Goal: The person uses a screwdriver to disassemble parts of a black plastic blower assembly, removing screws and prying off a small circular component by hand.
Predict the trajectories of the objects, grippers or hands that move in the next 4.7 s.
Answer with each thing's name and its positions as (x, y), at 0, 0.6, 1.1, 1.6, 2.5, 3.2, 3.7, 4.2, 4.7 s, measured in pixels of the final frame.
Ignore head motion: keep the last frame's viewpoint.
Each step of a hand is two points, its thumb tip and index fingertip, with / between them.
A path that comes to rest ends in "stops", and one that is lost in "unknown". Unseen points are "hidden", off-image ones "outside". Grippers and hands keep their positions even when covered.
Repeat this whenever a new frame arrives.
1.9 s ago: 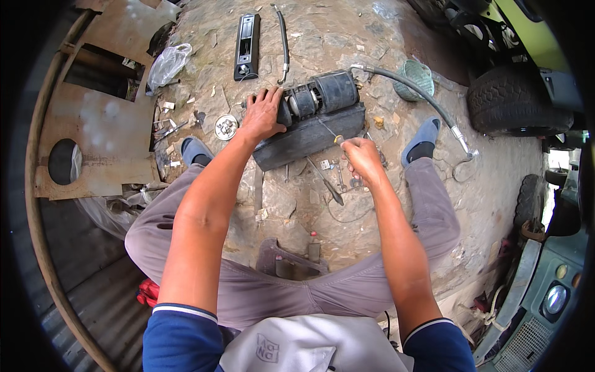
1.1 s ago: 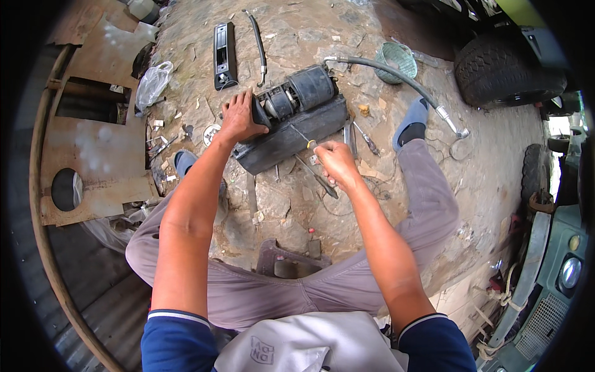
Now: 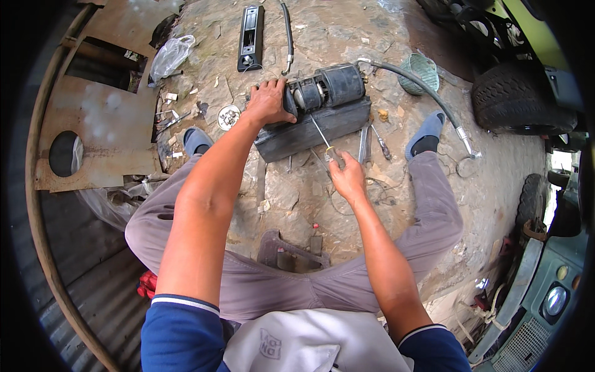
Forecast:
right hand: (333, 160)/(339, 149) (340, 151)/(331, 155) (336, 150)/(333, 155) (335, 156)/(341, 146) (329, 160)/(336, 156) (338, 154)/(335, 154) (333, 156)/(336, 155) (342, 158)/(333, 162) (340, 159)/(331, 165)

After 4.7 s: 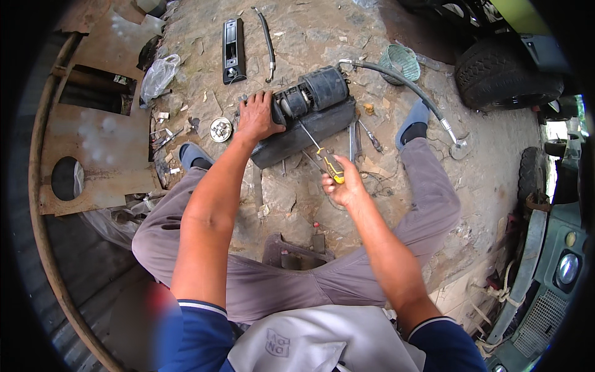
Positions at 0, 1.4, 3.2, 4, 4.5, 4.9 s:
right hand: (330, 156)/(323, 163) (329, 154)/(324, 158) (327, 158)/(334, 157) (329, 159)/(314, 165) (326, 161)/(328, 158) (330, 162)/(325, 163)

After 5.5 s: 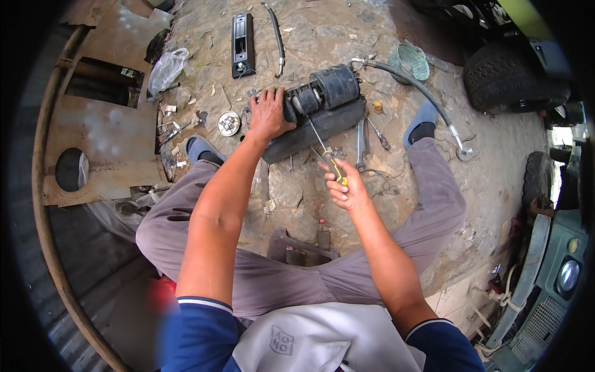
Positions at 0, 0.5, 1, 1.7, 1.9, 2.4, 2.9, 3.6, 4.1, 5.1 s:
yellow and black screwdriver: (327, 153) (329, 153) (329, 153) (333, 151) (331, 150) (332, 139) (318, 113) (327, 125) (329, 122) (332, 122)
black plastic blower assembly with hose: (311, 112) (311, 112) (311, 112) (311, 112) (311, 112) (309, 108) (302, 103) stops
left hand: (291, 124)/(280, 87) (290, 125)/(279, 87) (290, 125)/(280, 87) (291, 124)/(281, 86) (289, 125)/(278, 86) (288, 119)/(278, 81) (279, 113)/(278, 74) (308, 112)/(319, 117) (308, 109)/(307, 109) (308, 123)/(304, 104)
right hand: (332, 161)/(325, 164) (332, 161)/(327, 164) (333, 160)/(326, 164) (328, 165)/(333, 162) (334, 160)/(334, 163) (336, 147)/(343, 142) (319, 121)/(338, 124) (334, 144)/(340, 132) (334, 140)/(341, 129) (338, 131)/(342, 128)

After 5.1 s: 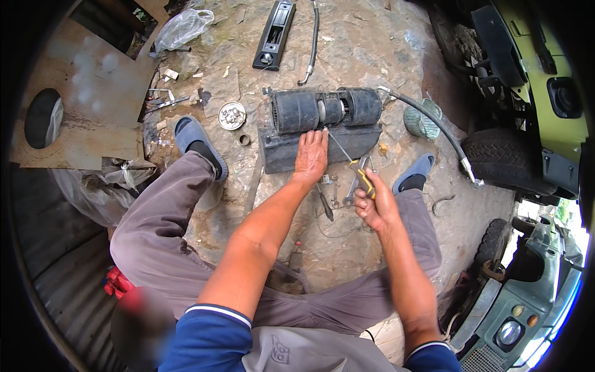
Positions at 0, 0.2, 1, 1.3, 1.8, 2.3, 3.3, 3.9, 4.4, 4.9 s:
yellow and black screwdriver: (354, 164) (349, 169) (351, 164) (357, 165) (354, 163) (356, 163) (357, 163) (356, 162) (359, 161) (375, 166)
left hand: (321, 148)/(324, 128) (322, 149)/(326, 129) (320, 146)/(323, 129) (321, 147)/(325, 129) (320, 147)/(324, 129) (318, 148)/(323, 128) (318, 147)/(323, 127) (321, 134)/(322, 125) stops
right hand: (360, 176)/(360, 171) (358, 180)/(353, 179) (358, 171)/(360, 171) (360, 174)/(366, 166) (357, 175)/(366, 168) (356, 179)/(368, 167) (362, 179)/(374, 172) (359, 181)/(368, 170) (360, 182)/(368, 168) (380, 184)/(389, 173)

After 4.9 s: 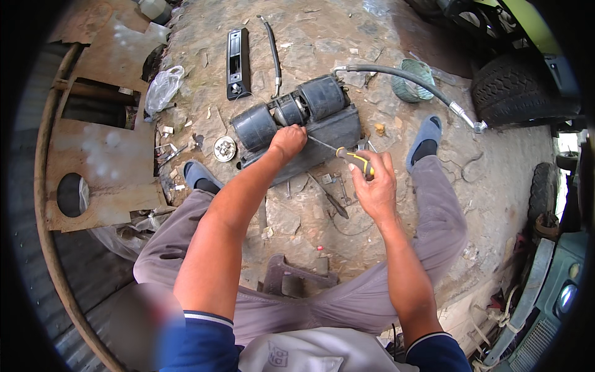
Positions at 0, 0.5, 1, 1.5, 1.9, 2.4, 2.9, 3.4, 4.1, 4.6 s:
yellow and black screwdriver: (341, 153) (364, 152) (315, 148) (325, 148) (334, 149) (329, 151) (326, 155) (328, 155) (321, 153) (320, 147)
left hand: (299, 135)/(296, 135) (296, 137)/(295, 138) (295, 130)/(293, 138) (289, 129)/(286, 140) (295, 139)/(290, 134) stops
right hand: (354, 168)/(359, 154) (370, 141)/(375, 139) (315, 155)/(314, 124) (313, 155)/(310, 125) (328, 152)/(337, 137) (341, 159)/(344, 155) (337, 163)/(341, 158) (338, 163)/(343, 156) (332, 167)/(342, 154) (330, 156)/(340, 144)

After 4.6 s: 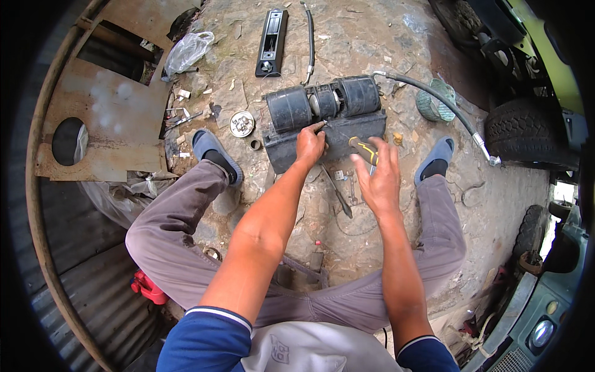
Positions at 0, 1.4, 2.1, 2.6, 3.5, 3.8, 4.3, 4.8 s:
yellow and black screwdriver: (354, 142) (351, 144) (371, 143) (357, 144) (335, 148) (334, 146) hidden hidden
left hand: (323, 131)/(324, 123) (328, 117)/(329, 126) (320, 121)/(323, 128) (321, 124)/(327, 126) (319, 128)/(325, 132) (322, 130)/(326, 134) (265, 123)/(271, 124) (243, 121)/(244, 123)
right hand: (364, 153)/(374, 143) (358, 168)/(356, 151) (401, 130)/(399, 130) (330, 123)/(339, 122) (323, 139)/(328, 139) (326, 138)/(329, 126) (336, 140)/(338, 120) (335, 149)/(338, 129)

